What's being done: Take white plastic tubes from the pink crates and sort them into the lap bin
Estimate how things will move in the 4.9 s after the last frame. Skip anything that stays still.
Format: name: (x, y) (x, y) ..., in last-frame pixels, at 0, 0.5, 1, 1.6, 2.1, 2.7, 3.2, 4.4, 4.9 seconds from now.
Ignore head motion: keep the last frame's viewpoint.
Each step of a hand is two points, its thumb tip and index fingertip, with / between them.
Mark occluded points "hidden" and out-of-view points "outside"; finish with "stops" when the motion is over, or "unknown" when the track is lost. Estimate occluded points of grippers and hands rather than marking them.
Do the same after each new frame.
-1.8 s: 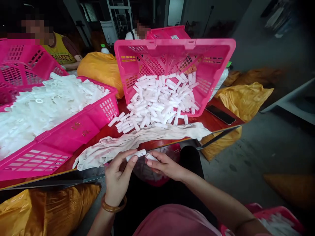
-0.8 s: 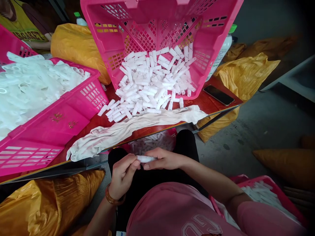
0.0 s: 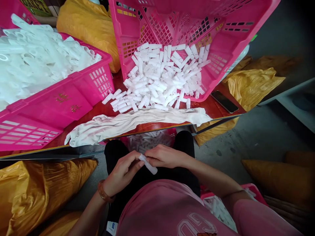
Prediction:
translucent white tube sleeve: hidden hidden hidden hidden (109, 123) (146, 142) (151, 146) hidden hidden
white plastic tube: hidden hidden hidden (174, 102) (152, 131) (153, 145) (155, 147) hidden hidden
left hand: (142, 162)/(144, 164) (146, 171)/(149, 162) (126, 152)/(129, 149) (28, 84)/(29, 90) (105, 127)/(103, 114) (141, 143)/(141, 135) (148, 153)/(152, 153) (20, 77)/(13, 81) (35, 70)/(32, 72)
right hand: (148, 161)/(152, 164) (149, 168)/(147, 166) (158, 130)/(157, 129) (166, 103)/(170, 99) (152, 136)/(148, 135) (149, 150)/(145, 145) (150, 153)/(146, 152) (170, 103)/(166, 104) (179, 98)/(179, 94)

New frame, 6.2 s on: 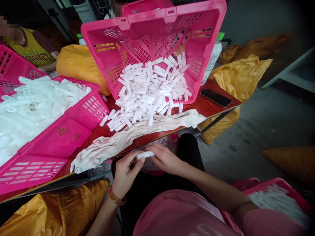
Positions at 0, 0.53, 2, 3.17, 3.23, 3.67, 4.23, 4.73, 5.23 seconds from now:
pink plastic crate: (153, 60) (153, 60) hidden (157, 72) (157, 72) (147, 74) (142, 67) stops
white plastic tube: hidden hidden hidden hidden hidden hidden hidden (125, 125) (147, 147)
left hand: (143, 159)/(143, 152) (137, 160)/(141, 161) unknown
right hand: (149, 157)/(144, 155) (150, 155)/(145, 151) (178, 152)/(174, 152) unknown

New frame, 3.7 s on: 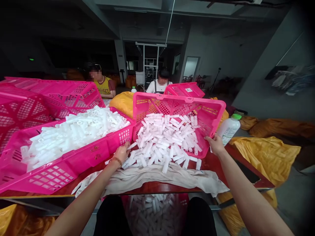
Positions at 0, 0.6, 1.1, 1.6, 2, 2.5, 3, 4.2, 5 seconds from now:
translucent white tube sleeve: hidden hidden hidden (116, 168) (157, 215) (156, 223) outside hidden hidden
white plastic tube: hidden hidden (148, 164) (163, 200) (163, 217) (161, 227) outside hidden hidden
left hand: (130, 149)/(131, 146) (130, 151)/(130, 149) (90, 131)/(91, 128) (119, 166)/(116, 158) (157, 219)/(160, 211) (148, 229)/(150, 229) unknown
right hand: (203, 136)/(205, 135) (165, 155)/(162, 148) (144, 167)/(141, 163) (158, 205)/(160, 208) (161, 220)/(160, 218) (156, 235)/(156, 233) outside unknown

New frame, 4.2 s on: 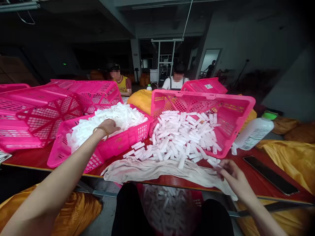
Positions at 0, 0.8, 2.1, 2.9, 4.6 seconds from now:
translucent white tube sleeve: hidden (178, 201) (177, 208) (175, 221) hidden
white plastic tube: hidden (183, 203) (182, 211) (177, 225) hidden
left hand: (122, 126)/(116, 127) (174, 200)/(177, 196) (175, 207)/(172, 223) (177, 231)/(179, 234) (127, 143)/(127, 137)

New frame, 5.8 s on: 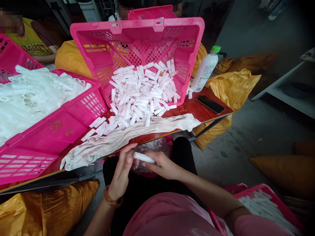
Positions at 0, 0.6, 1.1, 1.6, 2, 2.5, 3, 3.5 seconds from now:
translucent white tube sleeve: (143, 157) (144, 154) (149, 164) hidden hidden hidden hidden hidden
translucent white tube sleeve: hidden hidden hidden hidden hidden outside (74, 139) (139, 158)
white plastic tube: hidden hidden hidden hidden (154, 122) (159, 122) (152, 138) (143, 159)
left hand: (134, 158)/(138, 151) (141, 155)/(141, 166) (147, 167)/(153, 169) (96, 156)/(101, 151) (12, 119)/(28, 118) (1, 111)/(3, 111) unknown
right hand: (145, 166)/(142, 165) (150, 156)/(146, 153) (150, 164)/(149, 162) (149, 132)/(153, 134) (151, 118)/(153, 123) (156, 123)/(152, 125) unknown

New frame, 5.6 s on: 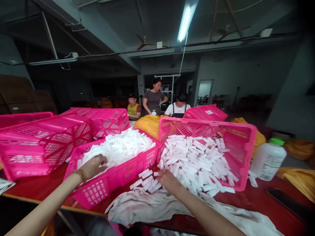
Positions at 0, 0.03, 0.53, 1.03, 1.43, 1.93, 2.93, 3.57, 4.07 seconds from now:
translucent white tube sleeve: hidden hidden (148, 191) (172, 220) outside outside hidden hidden hidden
white plastic tube: hidden hidden (187, 197) outside outside outside hidden hidden hidden
white plastic tube: hidden hidden hidden hidden hidden hidden hidden (231, 199) (199, 228)
left hand: (109, 163)/(107, 164) (110, 163)/(107, 164) (138, 194)/(140, 182) unknown
right hand: (161, 180)/(158, 181) (162, 179)/(159, 180) (186, 197)/(182, 194) outside outside outside (226, 214)/(217, 209) (232, 202)/(232, 197) outside/(190, 226)

